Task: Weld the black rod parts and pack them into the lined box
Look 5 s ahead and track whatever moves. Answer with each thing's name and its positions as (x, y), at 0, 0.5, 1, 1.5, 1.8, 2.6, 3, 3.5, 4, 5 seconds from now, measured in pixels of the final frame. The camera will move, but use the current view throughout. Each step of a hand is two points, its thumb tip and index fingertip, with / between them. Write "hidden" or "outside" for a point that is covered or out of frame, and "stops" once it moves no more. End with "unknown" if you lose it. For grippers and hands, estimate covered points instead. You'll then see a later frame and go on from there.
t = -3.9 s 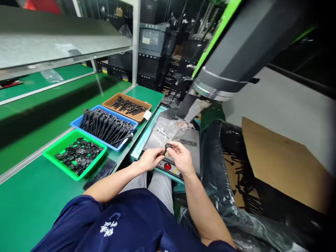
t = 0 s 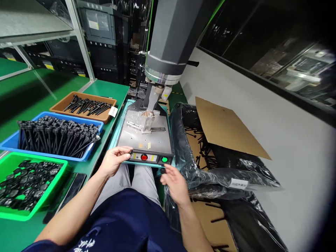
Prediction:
black plastic rod with round head: (163, 172) (142, 165) (139, 166) (143, 173) (149, 159) (149, 129) (149, 119) (149, 132) (148, 118) (148, 120)
small black plastic cap: (131, 152) (138, 162) (137, 161) (143, 154) hidden hidden hidden hidden hidden hidden
left hand: (130, 156)/(128, 151) (136, 166)/(135, 162) (136, 162)/(136, 161) (140, 156)/(142, 153) (145, 147)/(148, 142) (153, 128)/(154, 117) (150, 125)/(155, 114) (148, 132)/(154, 123) (148, 127)/(155, 116) (146, 128)/(151, 125)
right hand: (163, 172)/(165, 166) (139, 165)/(141, 163) (139, 164)/(140, 163) (141, 158)/(140, 149) (153, 143)/(151, 140) (154, 122)/(154, 118) (153, 117)/(153, 112) (154, 126)/(154, 123) (151, 114)/(151, 110) (158, 111)/(158, 111)

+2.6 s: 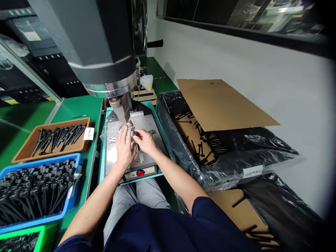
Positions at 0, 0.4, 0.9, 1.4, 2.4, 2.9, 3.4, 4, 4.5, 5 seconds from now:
black plastic rod with round head: (136, 140) (131, 130) (137, 143) (131, 128) (131, 131) (131, 134) stops
left hand: (135, 144)/(131, 131) (130, 143)/(129, 130) (130, 152)/(131, 142) (127, 148)/(127, 136) (127, 149)/(130, 144) (124, 156)/(128, 152) (114, 181)/(106, 173) (113, 180)/(107, 173) stops
right hand: (134, 137)/(133, 131) (131, 131)/(128, 125) (136, 142)/(135, 137) (128, 128)/(127, 123) (134, 122)/(136, 120) (140, 125)/(143, 122) (164, 168)/(169, 157) (163, 168)/(169, 156) (162, 164)/(168, 154) (163, 164)/(168, 155)

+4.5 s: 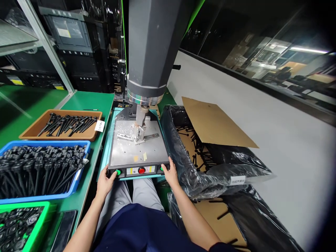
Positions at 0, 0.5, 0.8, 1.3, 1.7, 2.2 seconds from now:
black plastic rod with round head: (138, 134) (138, 134) (138, 134) (138, 130) (148, 137) (165, 145)
left hand: (115, 171)/(109, 164) (116, 169)/(110, 162) (139, 159)/(138, 150) (141, 143)/(140, 130) (142, 144)/(145, 133) (146, 149)/(149, 146)
right hand: (164, 164)/(169, 157) (164, 164)/(169, 157) (163, 152)/(162, 148) (140, 126)/(140, 120) (151, 138)/(150, 131) (166, 148)/(169, 141)

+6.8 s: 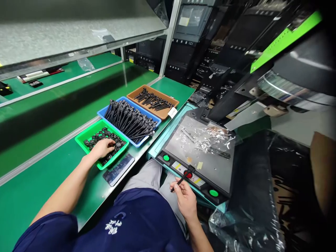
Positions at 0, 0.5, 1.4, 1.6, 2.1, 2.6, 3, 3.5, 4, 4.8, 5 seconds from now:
black plastic rod with round head: (182, 180) (169, 171) (167, 166) (171, 166) (178, 169) (186, 171) (192, 174) (216, 190) (237, 151) (228, 134) (227, 134)
small black plastic cap: hidden hidden (159, 153) (162, 153) (169, 156) (175, 156) (183, 159) hidden hidden hidden hidden
clear plastic film: (209, 140) (209, 140) (209, 140) (209, 140) (209, 140) (209, 140) (209, 140) (209, 140) (210, 133) (201, 119) (201, 119)
left hand: (114, 148)/(116, 144) (108, 145)/(112, 143) (158, 153)/(154, 151) (161, 154)/(157, 152) (168, 157)/(164, 154) (175, 158)/(171, 155) (182, 164)/(182, 157) (202, 170)/(208, 166) (215, 159)/(228, 145) (211, 136)/(215, 121) (211, 136)/(216, 123)
right hand: (175, 184)/(174, 179) (167, 179)/(164, 172) (168, 175)/(161, 171) (174, 176)/(167, 174) (178, 180)/(169, 175) (186, 182)/(177, 178) (192, 185)/(180, 179) (212, 168)/(202, 163) (238, 146)/(240, 145) (225, 127)/(221, 126) (224, 127)/(220, 127)

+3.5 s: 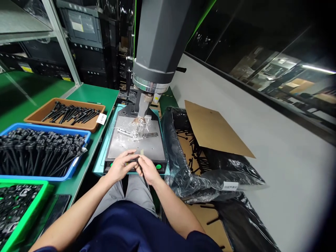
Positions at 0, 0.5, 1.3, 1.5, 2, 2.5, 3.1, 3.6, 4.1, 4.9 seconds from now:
black plastic rod with round head: (143, 174) (149, 135) (140, 126) (139, 126) (144, 127) (143, 125) (140, 127) stops
clear plastic film: (134, 129) (135, 127) (123, 120) (123, 120) (134, 126) (139, 128) (140, 130) (139, 131) stops
left hand: (135, 162)/(138, 156) (144, 146)/(146, 132) (133, 131)/(130, 118) (132, 131)/(131, 119) (139, 139)/(144, 129) (145, 141)/(149, 136) (142, 133)/(144, 121) (138, 135)/(144, 122) (136, 136)/(144, 122) (137, 134)/(141, 120)
right hand: (140, 156)/(136, 155) (152, 129)/(154, 127) (141, 119)/(139, 119) (140, 119)/(139, 120) (150, 119)/(146, 123) (146, 121)/(149, 118) (145, 119)/(147, 118) (144, 119)/(146, 120) (145, 122)/(142, 118) (144, 123)/(142, 117)

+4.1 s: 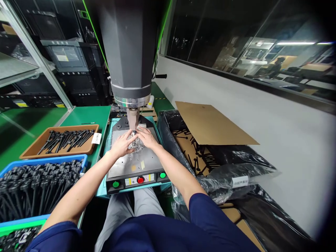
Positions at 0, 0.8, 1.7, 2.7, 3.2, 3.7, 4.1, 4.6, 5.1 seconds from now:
black plastic rod with round head: (134, 139) (134, 139) (134, 139) (134, 139) (134, 139) (134, 139) (134, 139) (134, 139) (139, 154)
left hand: (133, 149)/(137, 134) (133, 147)/(135, 133) (130, 158)/(127, 144) (112, 179)/(101, 170) unknown
right hand: (138, 134)/(135, 130) (138, 135)/(135, 129) (137, 137)/(137, 126) (163, 168)/(168, 158) (163, 175)/(169, 164) (164, 171)/(169, 163) (144, 150)/(147, 144) (136, 147)/(138, 145) (140, 152)/(142, 152)

